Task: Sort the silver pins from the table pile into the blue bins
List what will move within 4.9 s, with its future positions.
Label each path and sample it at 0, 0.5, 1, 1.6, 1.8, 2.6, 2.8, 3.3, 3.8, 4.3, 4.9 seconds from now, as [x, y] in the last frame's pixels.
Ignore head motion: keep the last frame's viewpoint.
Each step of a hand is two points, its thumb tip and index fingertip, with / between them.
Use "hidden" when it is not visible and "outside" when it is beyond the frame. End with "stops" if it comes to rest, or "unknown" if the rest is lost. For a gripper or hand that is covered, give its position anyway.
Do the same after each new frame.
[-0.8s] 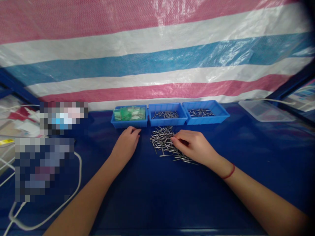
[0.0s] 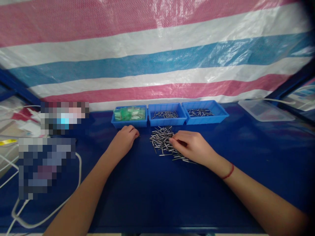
silver pin: hidden hidden hidden hidden hidden hidden hidden [157, 138] [165, 144] [162, 144] [176, 120]
left hand: [138, 135]/[138, 138] [162, 143]/[161, 141] [166, 147]/[169, 148] [164, 151]/[163, 146] [164, 150]/[162, 146] [156, 149]/[159, 145] [156, 148]/[157, 148] [155, 138]/[154, 142] [164, 146]/[164, 144] [162, 147]/[161, 146] [159, 150]/[159, 147]
right hand: [171, 141]/[178, 149] [166, 148]/[164, 146] [170, 149]/[168, 151] [171, 147]/[170, 148] [167, 151]/[166, 152] [193, 118]/[191, 123] [185, 122]/[184, 129] [167, 146]/[164, 140] [169, 145]/[164, 143] [169, 146]/[165, 145] [175, 128]/[173, 131]

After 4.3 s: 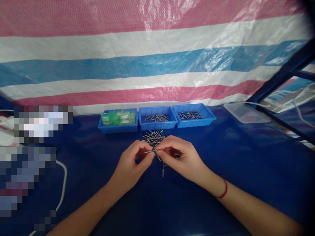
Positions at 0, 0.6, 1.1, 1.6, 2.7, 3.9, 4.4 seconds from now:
silver pin: [152, 151] [166, 125] hidden hidden hidden hidden hidden
silver pin: [163, 170] [163, 170] [163, 170] [163, 170] [163, 170] [155, 150] [154, 151]
left hand: [152, 154]/[151, 153] [149, 158]/[149, 154] [139, 163]/[137, 166] [153, 156]/[153, 160] [150, 154]/[149, 156] [154, 158]/[156, 150] [155, 154]/[152, 151]
right hand: [159, 153]/[156, 152] [166, 134]/[164, 136] [187, 117]/[184, 124] [156, 158]/[152, 157] [159, 155]/[155, 157] [159, 152]/[156, 148] [158, 153]/[157, 156]

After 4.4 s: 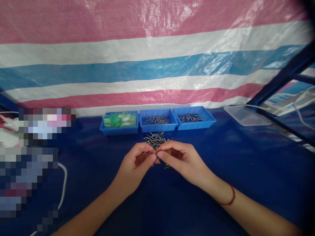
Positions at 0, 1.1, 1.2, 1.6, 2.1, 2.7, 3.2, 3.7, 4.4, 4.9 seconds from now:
silver pin: [155, 153] [155, 140] [168, 127] hidden hidden hidden hidden hidden hidden hidden
left hand: [156, 157]/[152, 153] [156, 160]/[154, 147] [159, 167]/[161, 158] [154, 163]/[159, 156] [153, 164]/[158, 161] [153, 163]/[156, 163] [151, 159]/[154, 157] [151, 155]/[152, 155] [158, 159]/[159, 164] [158, 160]/[157, 158]
right hand: [158, 155]/[157, 158] [160, 148]/[158, 151] [169, 135]/[167, 139] [191, 120]/[187, 122] [173, 132]/[170, 138] [168, 138]/[166, 145] [157, 162]/[152, 159] [160, 153]/[159, 152] [159, 157]/[159, 159] [159, 158]/[156, 157]

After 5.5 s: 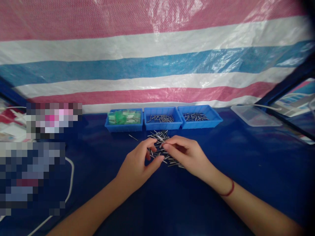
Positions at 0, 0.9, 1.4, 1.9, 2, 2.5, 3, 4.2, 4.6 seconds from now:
left hand: [160, 157]/[158, 145] [155, 162]/[154, 161] [156, 154]/[156, 155] [157, 153]/[157, 151] [158, 153]/[157, 152] [158, 153]/[159, 152] [155, 151]/[158, 150] [153, 157]/[154, 159] [151, 156]/[156, 153]
right hand: [166, 146]/[164, 150] [181, 127]/[179, 134] [165, 156]/[160, 157] [160, 157]/[157, 159] [160, 157]/[157, 159] [161, 155]/[158, 158] [164, 151]/[164, 150] [189, 125]/[187, 129] [185, 127]/[183, 132]

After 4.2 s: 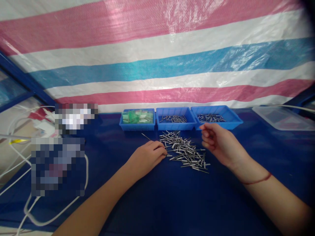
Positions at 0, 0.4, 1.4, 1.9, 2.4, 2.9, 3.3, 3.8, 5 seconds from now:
silver pin: hidden hidden [170, 148] [173, 150] [175, 152] [178, 148] [201, 119] hidden hidden
left hand: [165, 156]/[166, 157] [164, 154]/[169, 152] [167, 149]/[171, 145] [172, 153]/[172, 150] [172, 154]/[175, 154] [167, 150]/[169, 149] [164, 157]/[164, 152] [162, 156]/[166, 153] [169, 151]/[174, 152]
right hand: [203, 125]/[202, 129] [199, 127]/[198, 132] [175, 157]/[167, 151] [174, 158]/[169, 158] [174, 156]/[172, 159] [180, 151]/[179, 152] [205, 121]/[204, 124] [212, 118]/[209, 118] [176, 152]/[172, 148]

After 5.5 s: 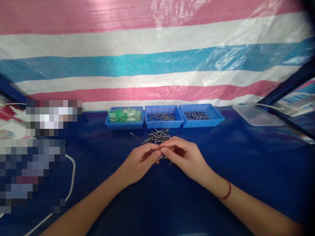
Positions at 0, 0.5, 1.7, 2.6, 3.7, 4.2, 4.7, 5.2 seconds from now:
silver pin: [160, 149] [159, 150] [191, 114] hidden hidden hidden hidden hidden
silver pin: hidden [119, 160] hidden [122, 156] [157, 160] [160, 156] [160, 156] [158, 140]
left hand: [162, 153]/[165, 155] [162, 153]/[164, 151] [141, 147]/[144, 144] [129, 157]/[130, 152] [158, 158]/[159, 162] [163, 161]/[162, 164] [162, 160]/[158, 160] [159, 158]/[156, 142]
right hand: [163, 150]/[161, 150] [163, 152]/[159, 151] [188, 121]/[186, 122] [191, 120]/[188, 124] [164, 159]/[156, 156] [162, 156]/[160, 157] [164, 155]/[159, 157] [167, 145]/[163, 150]

